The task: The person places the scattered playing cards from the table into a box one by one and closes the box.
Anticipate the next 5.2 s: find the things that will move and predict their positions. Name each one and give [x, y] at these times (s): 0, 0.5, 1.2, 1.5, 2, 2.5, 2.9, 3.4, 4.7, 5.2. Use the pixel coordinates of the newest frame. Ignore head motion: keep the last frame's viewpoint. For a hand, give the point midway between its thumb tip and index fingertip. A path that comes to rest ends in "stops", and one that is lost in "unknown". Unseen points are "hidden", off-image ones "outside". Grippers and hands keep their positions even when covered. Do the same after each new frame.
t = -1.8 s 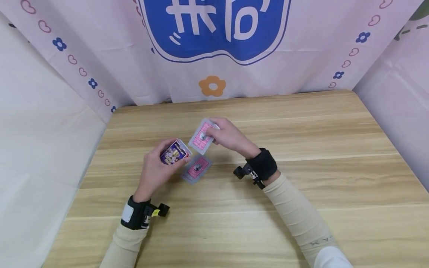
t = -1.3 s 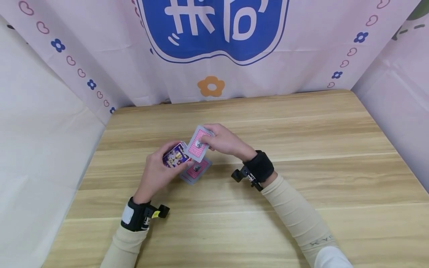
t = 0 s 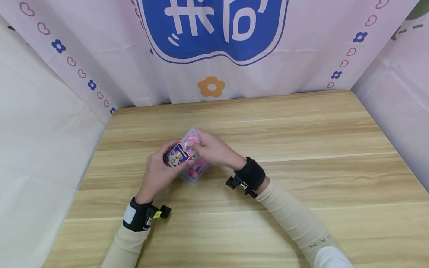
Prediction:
purple playing card box: [176, 156] [172, 155] [172, 155] [173, 154] [173, 155] [173, 153] [169, 151] [167, 149] [177, 157] [181, 160]
pink-backed playing card: [188, 144] [183, 142] [178, 146] [177, 147] [177, 147] hidden hidden hidden hidden hidden
pink-backed playing card: [196, 169] [196, 169] [196, 169] [196, 169] [196, 169] [196, 169] [196, 168] [198, 165] [198, 138] [198, 138]
left hand: [180, 152] [175, 149] [175, 149] [175, 149] [176, 149] [175, 149] [169, 145] [166, 144] [181, 152] [185, 156]
right hand: [184, 141] [186, 134] [182, 141] [182, 143] [179, 148] [184, 149] [197, 167] [199, 167] [192, 127] [190, 128]

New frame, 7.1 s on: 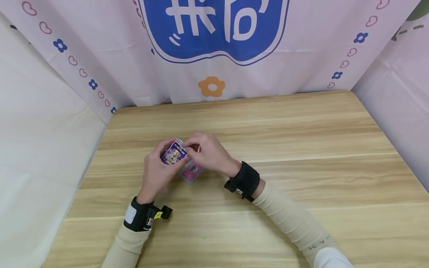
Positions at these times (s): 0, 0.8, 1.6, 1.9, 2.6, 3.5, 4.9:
purple playing card box: [174, 154] [171, 151] [172, 151] [176, 153] [182, 158] [178, 155] [179, 143]
pink-backed playing card: [193, 170] [193, 170] [199, 164] [203, 135] [205, 142] [188, 143] hidden
left hand: [177, 149] [173, 147] [173, 147] [178, 150] [187, 155] [182, 150] [178, 133]
right hand: [180, 148] [184, 147] [199, 163] [197, 132] [198, 137] [188, 134] [183, 135]

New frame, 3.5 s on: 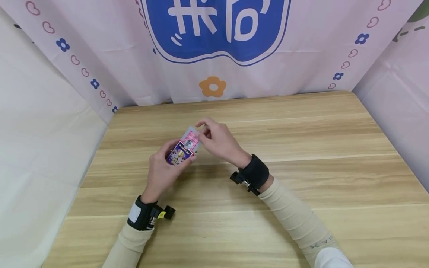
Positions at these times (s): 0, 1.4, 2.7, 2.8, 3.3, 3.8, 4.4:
purple playing card box: [179, 155] [180, 143] [243, 134] [241, 131] [243, 122] [250, 113] [251, 113]
left hand: [183, 149] [179, 132] [228, 113] [225, 110] [239, 115] [252, 117] [252, 118]
right hand: [189, 133] [184, 134] [260, 108] [260, 105] [255, 95] [259, 91] [262, 95]

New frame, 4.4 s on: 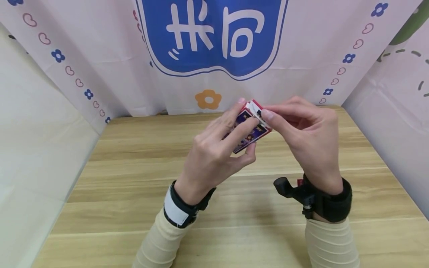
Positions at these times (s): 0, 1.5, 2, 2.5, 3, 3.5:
purple playing card box: [249, 129] [247, 129] [244, 129] [240, 129] [233, 125] [227, 123]
left hand: [249, 133] [247, 132] [245, 131] [238, 126] [232, 122] [223, 119]
right hand: [259, 111] [258, 110] [253, 111] [247, 115] [237, 132] [220, 124]

